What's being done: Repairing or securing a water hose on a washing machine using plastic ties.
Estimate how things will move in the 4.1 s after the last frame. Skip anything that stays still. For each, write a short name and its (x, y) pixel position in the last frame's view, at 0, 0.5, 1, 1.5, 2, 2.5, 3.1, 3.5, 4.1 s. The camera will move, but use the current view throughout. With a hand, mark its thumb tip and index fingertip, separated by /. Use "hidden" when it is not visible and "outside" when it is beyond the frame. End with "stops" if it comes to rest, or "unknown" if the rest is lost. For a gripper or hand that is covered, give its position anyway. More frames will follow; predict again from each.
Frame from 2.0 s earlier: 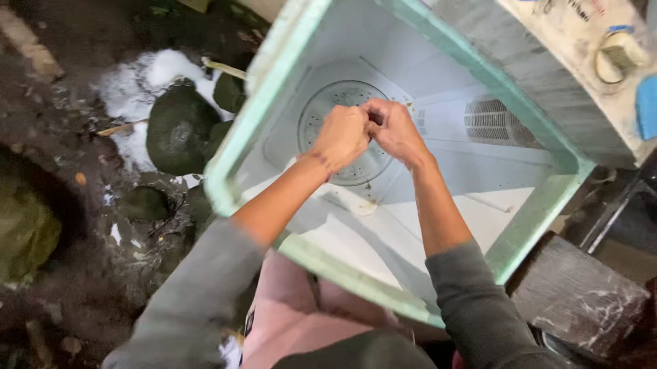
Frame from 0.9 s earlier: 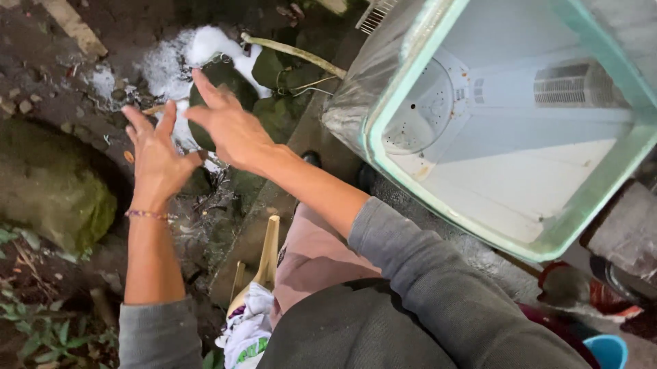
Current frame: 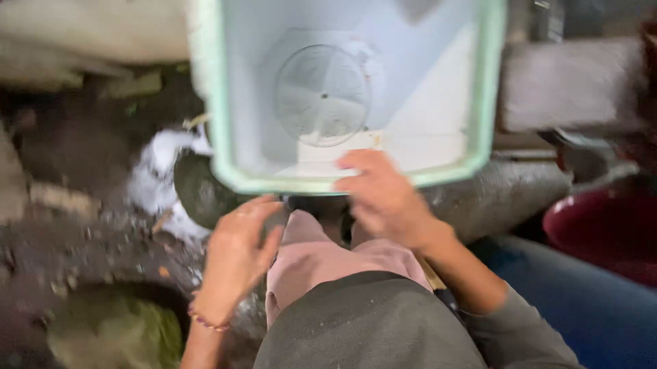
left hand: (274, 227)/(273, 202) (558, 248)/(570, 241) (630, 291)/(642, 293) outside outside outside outside outside outside
right hand: (360, 199)/(339, 186) (587, 261)/(596, 247) (630, 321)/(639, 315) outside outside outside outside outside outside

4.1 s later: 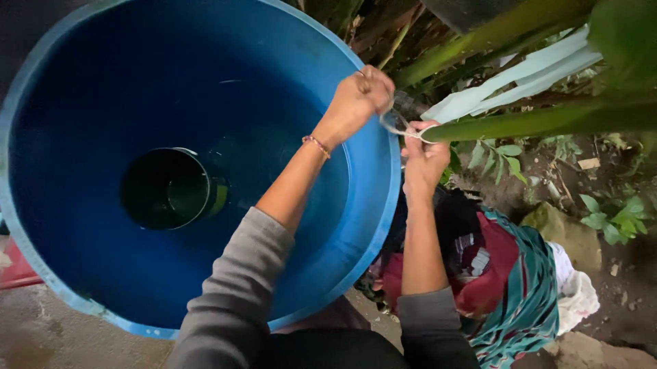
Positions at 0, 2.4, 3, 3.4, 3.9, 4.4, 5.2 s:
black hose with metal tap: hidden (61, 118) outside outside outside outside outside
white plastic tie string: (395, 125) outside (63, 105) (39, 109) (2, 117) outside outside
left hand: (388, 99)/(382, 101) outside outside outside outside outside outside
right hand: (411, 130)/(415, 126) (72, 68)/(20, 131) outside unknown

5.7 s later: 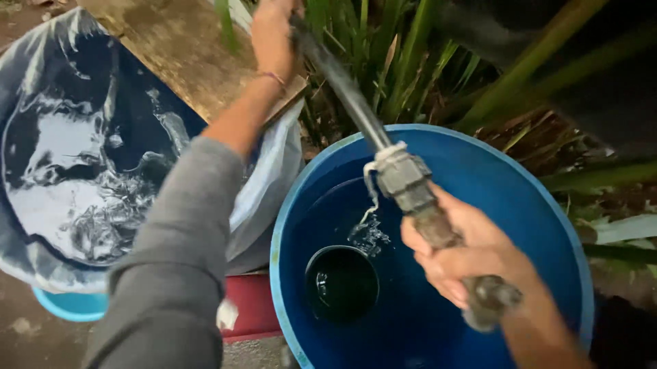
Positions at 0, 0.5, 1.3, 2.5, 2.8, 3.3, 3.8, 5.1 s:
black hose with metal tap: (395, 166) (336, 124) (88, 130) outside outside outside outside outside
white plastic tie string: (371, 190) (304, 177) (63, 201) outside (36, 272) outside outside hidden
left hand: (291, 19)/(294, 11) (245, 18)/(245, 24) (86, 28)/(93, 27) outside outside/(18, 347) outside outside outside
right hand: (439, 262)/(401, 182) (352, 213)/(327, 146) outside/(32, 140) outside outside outside (54, 277)/(47, 288) outside

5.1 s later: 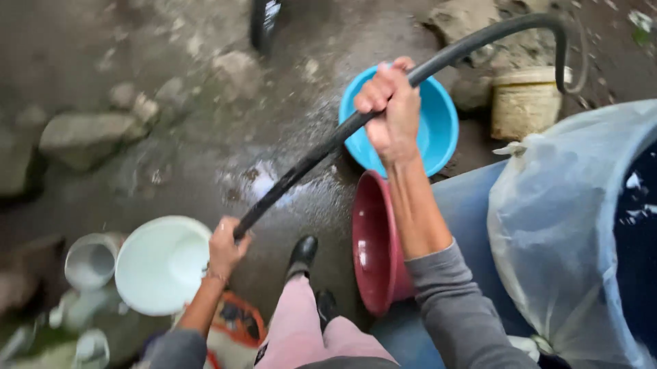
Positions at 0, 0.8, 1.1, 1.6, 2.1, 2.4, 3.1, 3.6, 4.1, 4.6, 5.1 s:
black hose with metal tap: (318, 154) (251, 309) outside outside outside outside outside outside outside outside outside
left hand: (248, 234)/(241, 227) outside outside outside outside outside outside outside outside outside outside
right hand: (385, 68)/(399, 65) (363, 141)/(377, 168) unknown

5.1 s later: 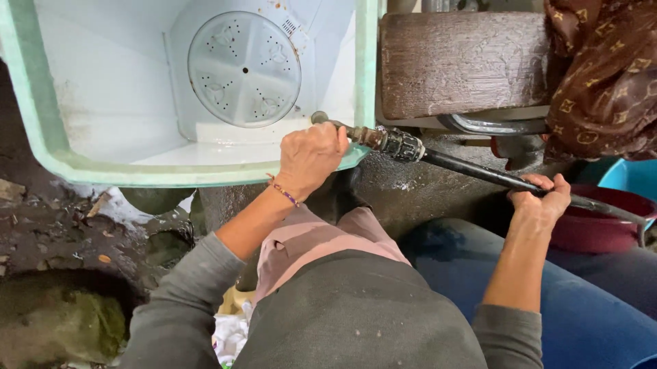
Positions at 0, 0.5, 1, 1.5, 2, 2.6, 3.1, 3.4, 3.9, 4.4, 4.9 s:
black hose with metal tap: (447, 162) (448, 157) (442, 153) (430, 151) (459, 163) (491, 170) (473, 157) (473, 154) (478, 153) (484, 149) (464, 150)
left hand: (344, 130)/(327, 144) (351, 129)/(329, 140) (352, 132)/(337, 138) (347, 126)/(331, 141) (288, 88)/(267, 101) (336, 74)/(329, 80) (301, 79)/(309, 80) (284, 93)/(291, 91) (268, 122)/(267, 117) (245, 140)/(240, 132) (182, 155)/(171, 147)
right hand: (562, 175)/(554, 186) (558, 167)/(552, 175) (550, 164)/(543, 171) (448, 162)/(467, 137) (366, 152)/(384, 132) (384, 144)/(408, 127) (371, 133)/(396, 115) (374, 136)/(403, 117) (380, 144)/(406, 111) (388, 143)/(401, 106) (264, 135)/(266, 126)

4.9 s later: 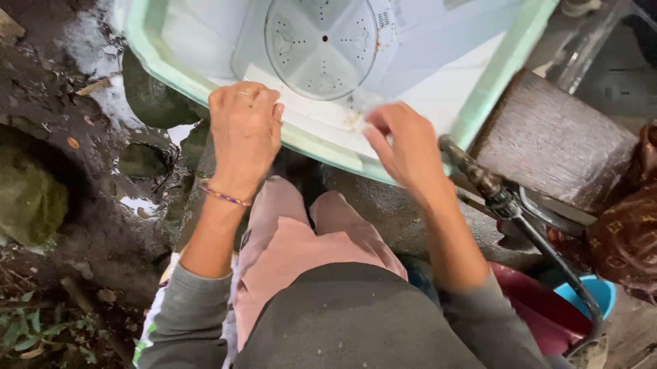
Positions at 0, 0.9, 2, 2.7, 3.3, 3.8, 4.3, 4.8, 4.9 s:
left hand: (282, 107)/(278, 95) (268, 60)/(275, 54) (345, 68)/(343, 58) (343, 32)/(348, 28) (247, 7)/outside (220, 38)/(223, 22) (124, 41)/(121, 36) (50, 93)/outside (42, 99)/outside
right hand: (369, 127)/(373, 119) (353, 96)/(351, 101) (314, 88)/(314, 87) (276, 43)/(276, 35) (263, 18)/(265, 26) (236, 30)/(244, 41) (180, 14)/(187, 28) (3, 78)/outside (24, 90)/outside

